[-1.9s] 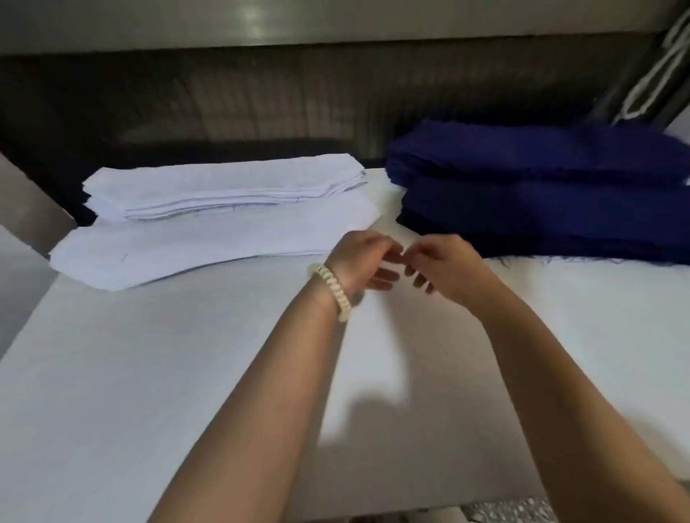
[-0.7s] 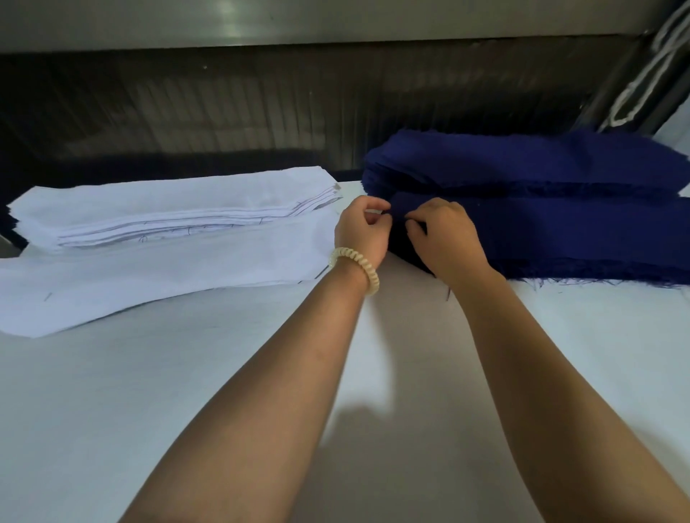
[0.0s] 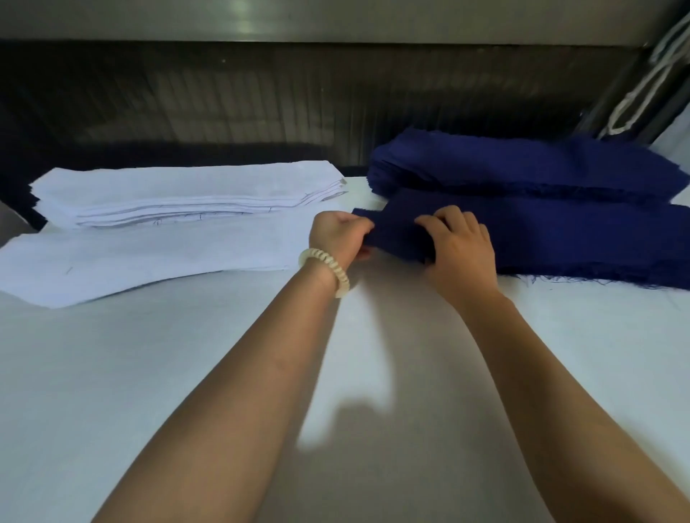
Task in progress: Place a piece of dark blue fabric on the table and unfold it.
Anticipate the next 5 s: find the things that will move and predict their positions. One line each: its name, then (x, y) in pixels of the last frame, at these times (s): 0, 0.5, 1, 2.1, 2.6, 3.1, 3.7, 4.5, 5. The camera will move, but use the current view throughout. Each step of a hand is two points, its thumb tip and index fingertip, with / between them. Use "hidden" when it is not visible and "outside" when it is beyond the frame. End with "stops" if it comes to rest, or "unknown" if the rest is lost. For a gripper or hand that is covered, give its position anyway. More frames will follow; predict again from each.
dark blue fabric strip: (517, 229) (401, 321) (328, 360) (329, 373) stops
white paper pattern: (183, 246) (183, 246) (183, 246) (198, 248) (225, 244) (315, 333) (316, 352) (316, 360) (309, 364)
left hand: (369, 227)/(376, 230) (228, 311)/(245, 293) (220, 333)/(197, 302) (169, 253)/(134, 240) (203, 273)/(116, 220) (167, 355)/(206, 304) (174, 372)/(199, 334) (148, 375)/(193, 345) (139, 381)/(183, 346)
right hand: (431, 254)/(421, 213) (353, 333)/(339, 303) (332, 361)/(333, 320) (304, 246)/(318, 215) (342, 223)/(352, 200) (439, 299)/(434, 265) (455, 324)/(444, 290) (469, 329)/(456, 297) (484, 330)/(457, 310)

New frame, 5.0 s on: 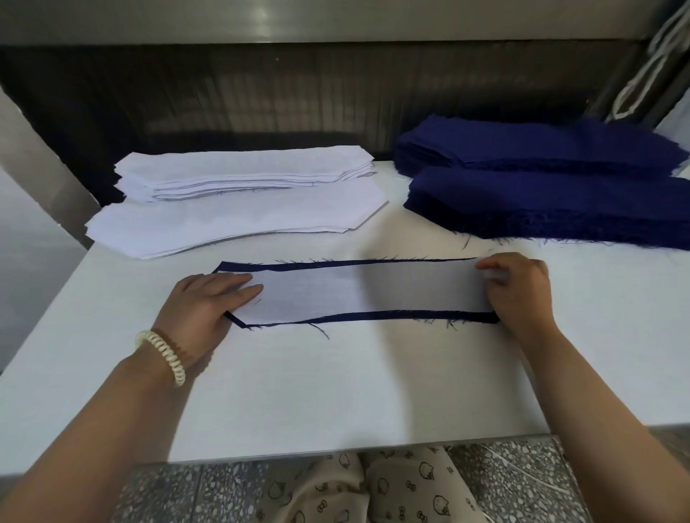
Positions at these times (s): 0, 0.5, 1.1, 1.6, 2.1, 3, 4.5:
white paper pattern: (239, 213) (239, 213) (250, 213) (267, 206) (334, 242) (365, 293) (367, 283)
left hand: (218, 311)/(249, 288) (185, 243)/(190, 235) (177, 217)/(171, 230) (180, 216)/(171, 218) (225, 249)/(216, 256) (238, 278)/(229, 296) (241, 276)/(235, 284)
right hand: (502, 279)/(478, 264) (397, 229)/(388, 209) (349, 205)/(353, 187) (370, 183)/(371, 164) (443, 230)/(434, 205) (493, 275)/(478, 264) (512, 275)/(491, 261)

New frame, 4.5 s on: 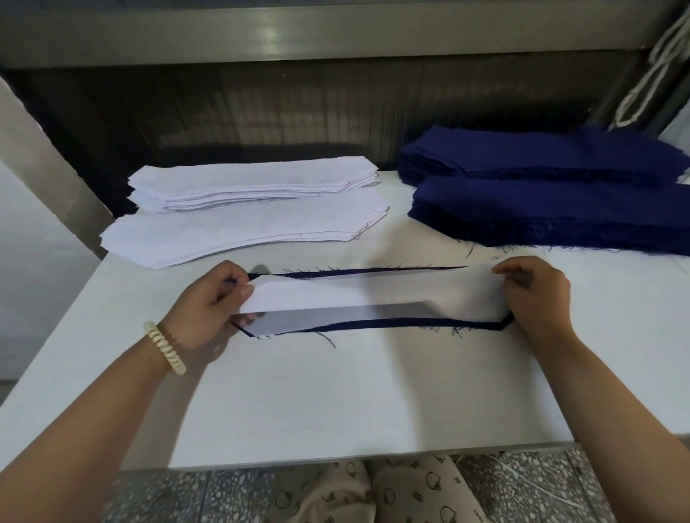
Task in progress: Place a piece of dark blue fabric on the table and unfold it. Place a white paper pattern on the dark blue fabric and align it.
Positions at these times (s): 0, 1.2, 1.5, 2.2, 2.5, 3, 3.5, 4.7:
white paper pattern: (372, 291) (370, 296) (373, 295) (374, 294) (371, 291) (371, 290) (374, 288) (399, 277)
left hand: (248, 284)/(243, 292) (248, 272)/(246, 284) (249, 282)/(245, 285) (249, 289)/(259, 280) (249, 277)/(252, 275) (250, 285)/(250, 269) (250, 289)/(248, 284) (448, 196)/(453, 195)
right hand: (517, 283)/(496, 268) (516, 275)/(499, 261) (507, 275)/(487, 264) (498, 278)/(497, 255) (496, 277)/(491, 255) (501, 275)/(493, 255) (508, 268)/(495, 262) (466, 194)/(468, 198)

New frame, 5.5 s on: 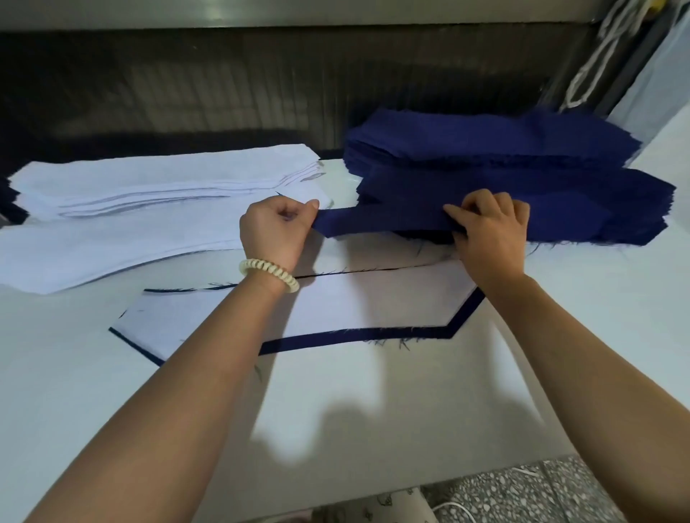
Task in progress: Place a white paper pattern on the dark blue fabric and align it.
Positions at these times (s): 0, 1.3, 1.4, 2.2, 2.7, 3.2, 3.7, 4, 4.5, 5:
dark blue fabric strip: (447, 216) (304, 313) (304, 313) (304, 314) (295, 308) (208, 302) (192, 299) (168, 304) stops
left hand: (312, 198)/(309, 213) (151, 332)/(141, 322) (149, 333)/(139, 324) (158, 328)/(139, 309) (224, 323)/(211, 289) (134, 320)/(116, 301) (148, 295)/(130, 264) (278, 250)/(271, 226) (369, 210)/(366, 182) (380, 197)/(386, 175)
right hand: (459, 226)/(453, 201) (463, 311)/(433, 293) (462, 309)/(433, 291) (476, 312)/(442, 292) (406, 302)/(405, 285) (305, 294)/(314, 274) (323, 263)/(327, 241) (395, 209)/(403, 180) (410, 206)/(405, 200) (413, 192)/(412, 191)

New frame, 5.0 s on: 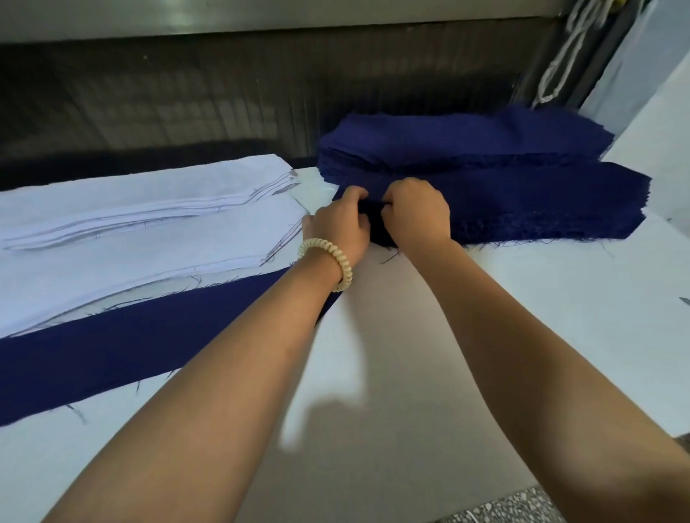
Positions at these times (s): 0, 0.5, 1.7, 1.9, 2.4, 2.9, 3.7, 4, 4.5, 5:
dark blue fabric strip: (494, 190) (496, 189) (491, 189) (470, 197) (377, 306) (347, 334) (343, 341) (338, 365) (336, 379) (336, 379)
left hand: (357, 208)/(361, 184) (358, 219)/(355, 205) (362, 201)/(371, 193) (319, 232)/(333, 225) (217, 332)/(216, 320) (175, 381)/(177, 362) (153, 356)/(162, 372) (155, 383)/(135, 417) (161, 351)/(118, 334) (112, 339)/(69, 336)
right hand: (391, 200)/(390, 198) (397, 205)/(390, 203) (433, 201)/(428, 185) (461, 214)/(449, 190) (435, 314)/(407, 299) (411, 344)/(377, 311) (418, 350)/(368, 315) (371, 349)/(357, 322) (303, 323)/(288, 292) (302, 312)/(300, 300)

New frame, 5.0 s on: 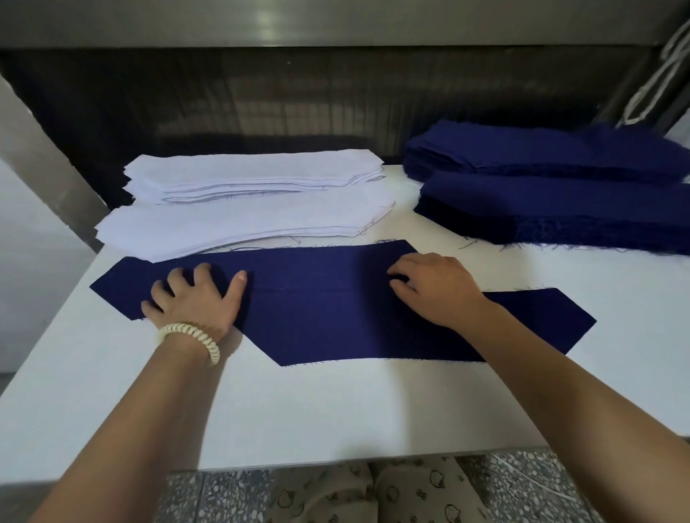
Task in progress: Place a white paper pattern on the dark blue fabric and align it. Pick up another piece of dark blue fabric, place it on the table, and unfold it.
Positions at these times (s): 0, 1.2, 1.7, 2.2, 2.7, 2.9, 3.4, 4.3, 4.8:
white paper pattern: (248, 216) (279, 207) (342, 252) (398, 299) (404, 317) (407, 316) (413, 321) (410, 320) (408, 322)
left hand: (241, 274)/(206, 270) (241, 232)/(194, 203) (239, 262)/(255, 252) (247, 317)/(284, 299) (249, 336)/(295, 318) (249, 328)/(297, 317) (270, 325)/(292, 328) (261, 322)/(286, 325) (258, 331)/(278, 325)
right hand: (392, 275)/(387, 268) (362, 202)/(366, 175) (452, 227)/(444, 219) (521, 308)/(502, 305) (527, 316)/(515, 307) (527, 326)/(514, 309) (547, 329)/(534, 313) (559, 330)/(541, 317) (530, 321)/(521, 306)

